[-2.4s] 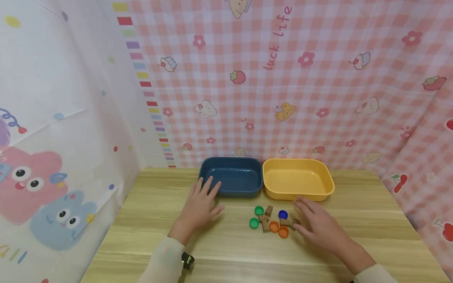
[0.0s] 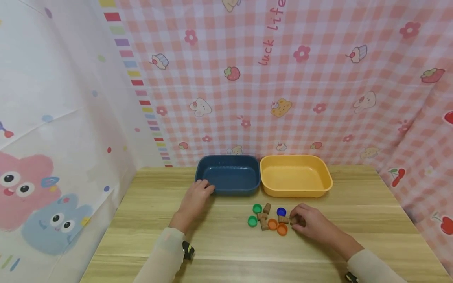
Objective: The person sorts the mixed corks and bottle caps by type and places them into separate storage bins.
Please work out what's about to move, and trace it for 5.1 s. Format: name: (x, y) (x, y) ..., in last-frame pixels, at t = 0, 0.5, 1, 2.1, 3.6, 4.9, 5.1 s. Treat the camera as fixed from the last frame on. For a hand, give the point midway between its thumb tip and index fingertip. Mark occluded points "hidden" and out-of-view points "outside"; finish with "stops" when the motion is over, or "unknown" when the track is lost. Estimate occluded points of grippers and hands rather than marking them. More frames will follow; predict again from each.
brown cork: (293, 221) (294, 221) (293, 218) (281, 193) (250, 173) (243, 175) (242, 175)
right hand: (288, 219) (288, 218) (288, 215) (274, 190) (247, 172) (240, 174) (238, 175)

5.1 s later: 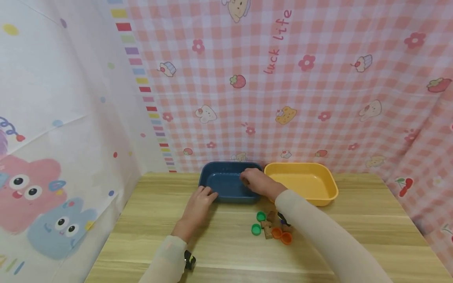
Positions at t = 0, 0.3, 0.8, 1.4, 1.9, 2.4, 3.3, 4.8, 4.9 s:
right hand: (242, 182) (240, 183) (242, 181) (248, 182) (254, 187) (264, 200) (281, 215) stops

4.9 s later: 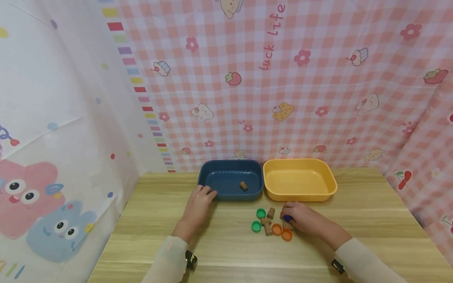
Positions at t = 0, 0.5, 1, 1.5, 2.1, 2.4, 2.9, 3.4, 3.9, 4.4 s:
blue bottle cap: (288, 218) (288, 218) (286, 208) (288, 191) (295, 179) (295, 176) (293, 175) (286, 175) (286, 176) (285, 179)
right hand: (281, 215) (280, 215) (279, 207) (282, 191) (288, 179) (288, 177) (286, 175) (281, 178) stops

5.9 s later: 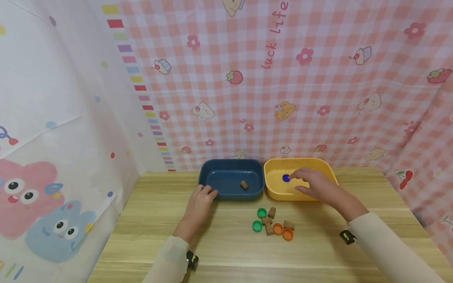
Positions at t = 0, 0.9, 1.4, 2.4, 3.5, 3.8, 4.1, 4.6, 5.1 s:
brown cork: (289, 225) (289, 225) (289, 225) (289, 224) (284, 210) (277, 197) (269, 189) (258, 181) (251, 180)
right hand: (288, 182) (284, 212) (281, 223) (281, 222) (277, 209) (272, 198) (264, 189) (253, 181) (246, 180)

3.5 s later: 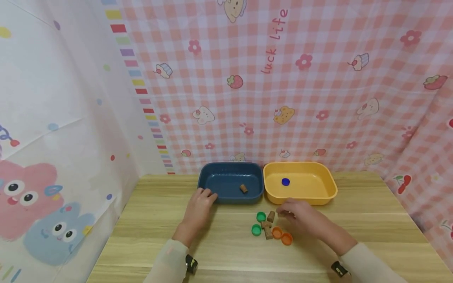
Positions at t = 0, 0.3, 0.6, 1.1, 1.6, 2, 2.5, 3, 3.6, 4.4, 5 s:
brown cork: (283, 213) (276, 200) (269, 192) (257, 184) (250, 183) (249, 182) (247, 182) (250, 187) (252, 193) stops
right hand: (276, 212) (271, 202) (263, 192) (252, 184) (245, 183) (245, 181) (242, 180) (244, 179) (250, 180) (261, 192) (270, 208)

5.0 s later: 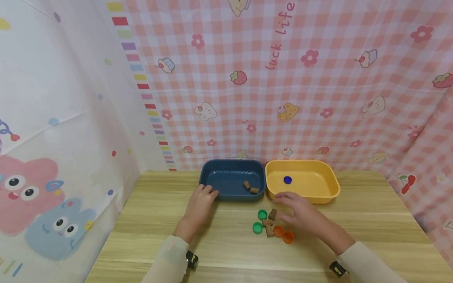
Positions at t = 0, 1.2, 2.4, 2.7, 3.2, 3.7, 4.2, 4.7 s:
orange bottle cap: (288, 237) (288, 236) (290, 232) (291, 226) (295, 210) (299, 192) (300, 181) (299, 176)
right hand: (272, 207) (280, 233) (283, 231) (284, 224) (287, 208) (291, 191) (292, 180) (291, 176)

